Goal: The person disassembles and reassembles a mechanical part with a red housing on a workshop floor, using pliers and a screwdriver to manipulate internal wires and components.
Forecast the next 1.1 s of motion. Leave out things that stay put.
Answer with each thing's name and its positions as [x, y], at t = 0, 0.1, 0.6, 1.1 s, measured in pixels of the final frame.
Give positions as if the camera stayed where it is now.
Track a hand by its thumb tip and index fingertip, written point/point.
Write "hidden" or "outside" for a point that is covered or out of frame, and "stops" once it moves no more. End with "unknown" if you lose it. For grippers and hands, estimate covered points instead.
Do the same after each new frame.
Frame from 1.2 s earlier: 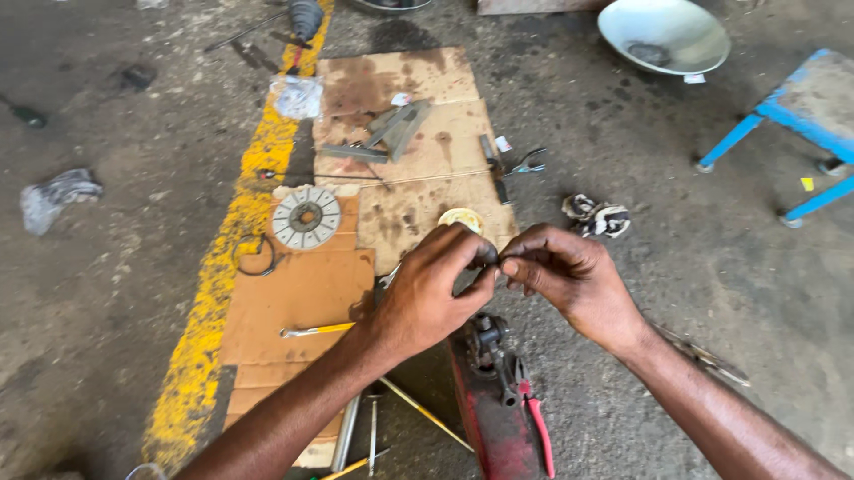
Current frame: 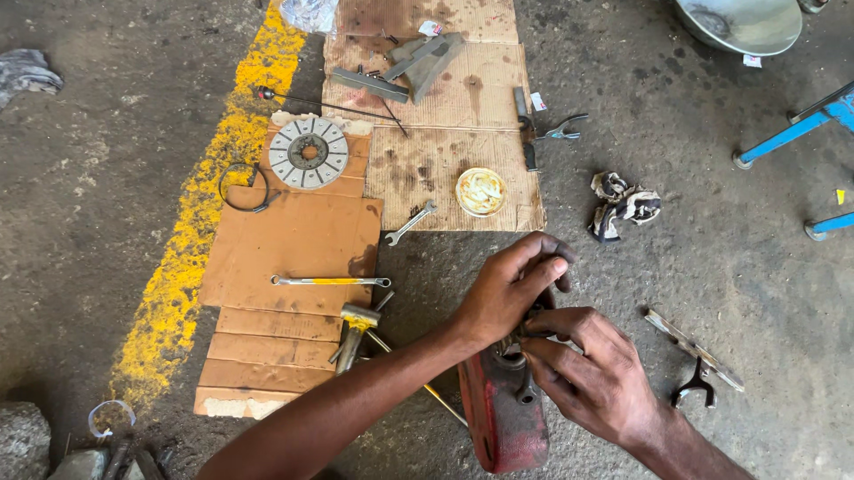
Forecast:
left hand: [560, 264]/[569, 260] [561, 267]/[570, 265] [561, 260]/[569, 262] [468, 241]/[468, 239]
right hand: [531, 363]/[530, 345] [530, 363]/[528, 348] [517, 352]/[524, 333] [576, 305]/[579, 298]

